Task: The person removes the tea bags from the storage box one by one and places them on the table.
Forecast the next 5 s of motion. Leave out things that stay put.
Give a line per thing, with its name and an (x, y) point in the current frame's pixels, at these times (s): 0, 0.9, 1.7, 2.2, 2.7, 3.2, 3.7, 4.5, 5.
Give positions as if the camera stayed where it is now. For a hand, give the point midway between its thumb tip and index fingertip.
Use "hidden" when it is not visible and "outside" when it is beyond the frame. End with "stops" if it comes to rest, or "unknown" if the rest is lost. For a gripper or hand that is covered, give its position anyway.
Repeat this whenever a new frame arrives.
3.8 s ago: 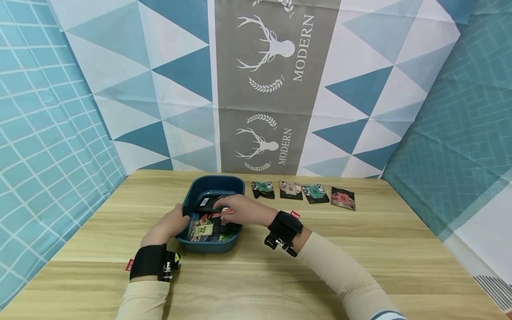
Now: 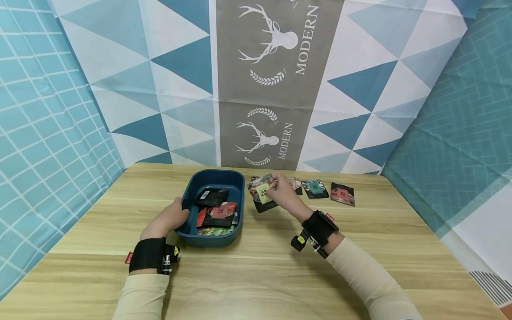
tea bag with pale yellow label: (263, 193) (268, 206) stops
tea bag with pink-red label: (221, 214) (221, 214) (221, 214) (221, 214) (221, 214) (215, 215) (214, 217) (213, 214) (214, 202)
right hand: (264, 186) (267, 200) (267, 199) (255, 192) (234, 197) (209, 216) (211, 223) (207, 211) (209, 200)

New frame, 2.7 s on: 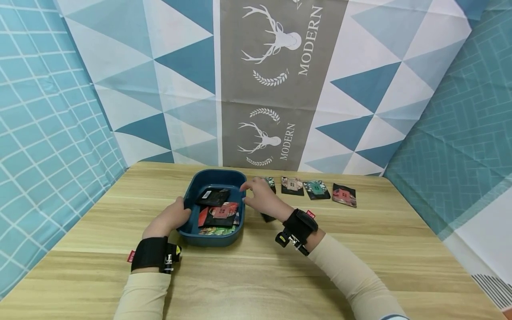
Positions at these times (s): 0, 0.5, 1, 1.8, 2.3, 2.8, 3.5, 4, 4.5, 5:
tea bag with pink-red label: (222, 213) (217, 215) (216, 216) (215, 214) (216, 201) (220, 195) (257, 194) (280, 194) (296, 197) (301, 203)
right hand: (236, 197) (210, 215) (213, 223) (209, 211) (211, 200) (217, 192) (253, 189) (278, 192) (292, 195) (296, 204)

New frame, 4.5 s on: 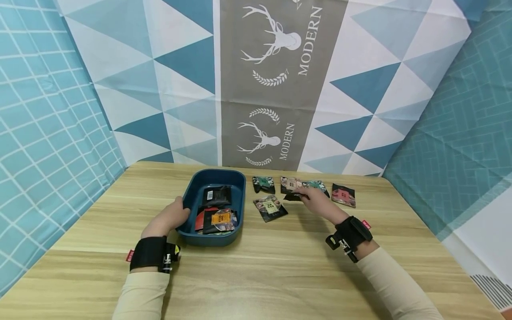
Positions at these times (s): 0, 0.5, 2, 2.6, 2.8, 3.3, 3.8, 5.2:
tea bag with pink-red label: (295, 196) (300, 203) (299, 212) stops
right hand: (292, 195) (295, 204) (291, 215) (265, 210) (250, 208) (224, 217) (210, 227) (208, 221)

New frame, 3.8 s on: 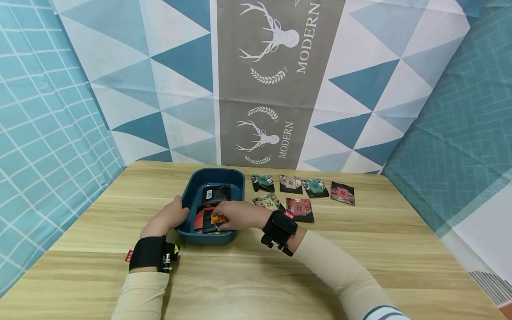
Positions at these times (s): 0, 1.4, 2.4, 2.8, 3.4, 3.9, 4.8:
tea bag with orange label: (216, 220) (211, 215) (213, 210) (228, 207) (251, 202) (276, 203) (322, 197)
right hand: (209, 226) (207, 220) (210, 208) (228, 207) (250, 202) (276, 202) (323, 195)

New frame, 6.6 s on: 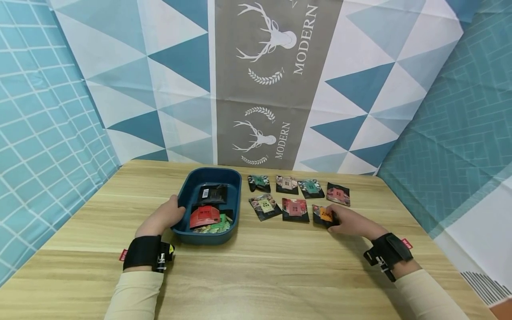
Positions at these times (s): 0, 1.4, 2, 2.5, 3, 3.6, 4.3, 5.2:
right hand: (323, 223) (298, 210) (260, 203) (220, 208) (197, 219) (194, 223) (194, 224) (198, 224)

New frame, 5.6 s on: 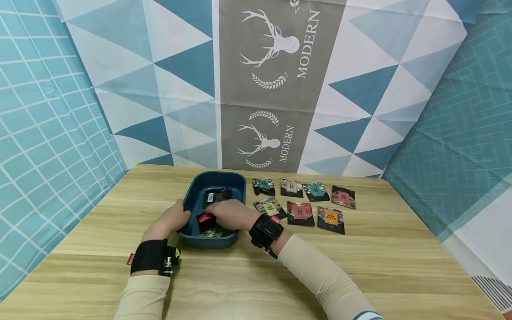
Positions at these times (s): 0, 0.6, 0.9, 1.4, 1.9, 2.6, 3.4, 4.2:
tea bag with bright red label: (206, 220) (209, 217) (215, 212) (222, 200) (247, 198) (295, 205) (340, 209) (359, 217)
right hand: (205, 218) (206, 212) (211, 208) (219, 199) (247, 197) (296, 205) (342, 207) (360, 223)

